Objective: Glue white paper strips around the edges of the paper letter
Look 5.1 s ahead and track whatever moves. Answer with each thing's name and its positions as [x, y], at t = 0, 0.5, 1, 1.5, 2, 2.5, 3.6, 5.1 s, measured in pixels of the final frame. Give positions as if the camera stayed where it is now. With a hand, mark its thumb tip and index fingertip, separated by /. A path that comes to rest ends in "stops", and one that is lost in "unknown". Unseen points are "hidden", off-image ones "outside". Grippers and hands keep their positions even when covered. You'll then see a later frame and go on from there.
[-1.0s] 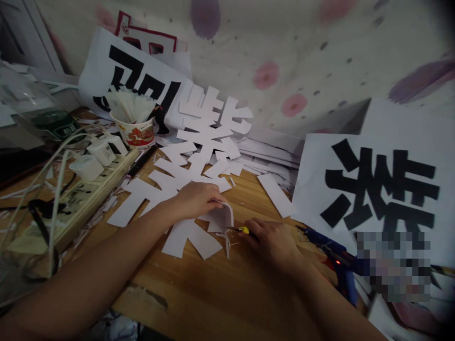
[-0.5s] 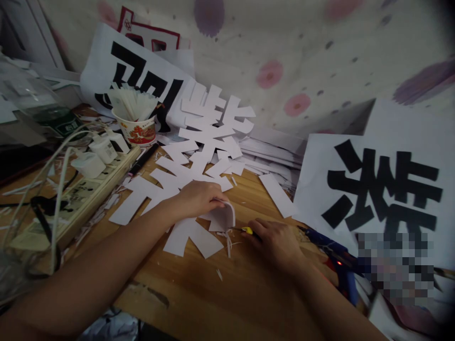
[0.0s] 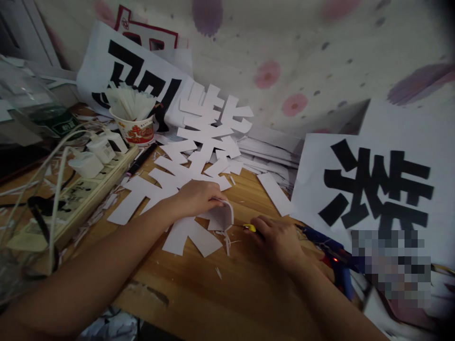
right hand: [247, 227]/[253, 231] [242, 232]/[249, 235] stops

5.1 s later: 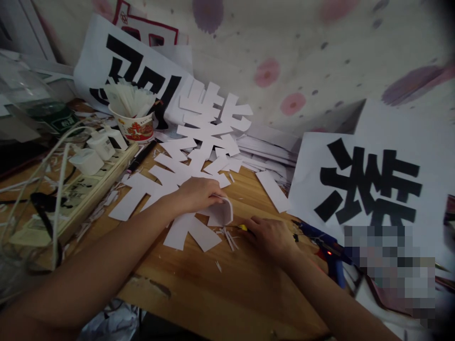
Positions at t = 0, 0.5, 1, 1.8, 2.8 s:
yellow and black utility knife: [249, 230] [249, 230] [249, 231] [262, 236] [291, 229]
left hand: [221, 199]/[225, 199] [221, 200]/[225, 200] [221, 200]/[225, 200] [221, 200]/[227, 199] [212, 201]/[208, 204]
right hand: [241, 229]/[246, 228] [239, 230]/[246, 229] [241, 231]/[246, 229] [252, 231]/[255, 232] [231, 209]/[236, 215]

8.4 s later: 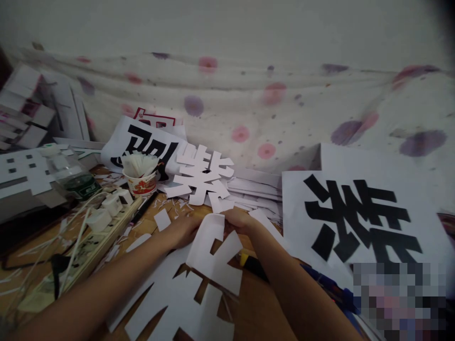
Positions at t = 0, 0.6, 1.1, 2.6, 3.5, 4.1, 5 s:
white paper cut-out letter with edge strip: [189, 282] [188, 273] [195, 271] stops
yellow and black utility knife: [255, 265] [257, 267] [237, 253] [221, 249] [221, 253] [219, 256] [222, 244]
left hand: [203, 229]/[209, 232] [200, 214]/[201, 215] [213, 208]/[212, 199] [217, 219]/[221, 211] stops

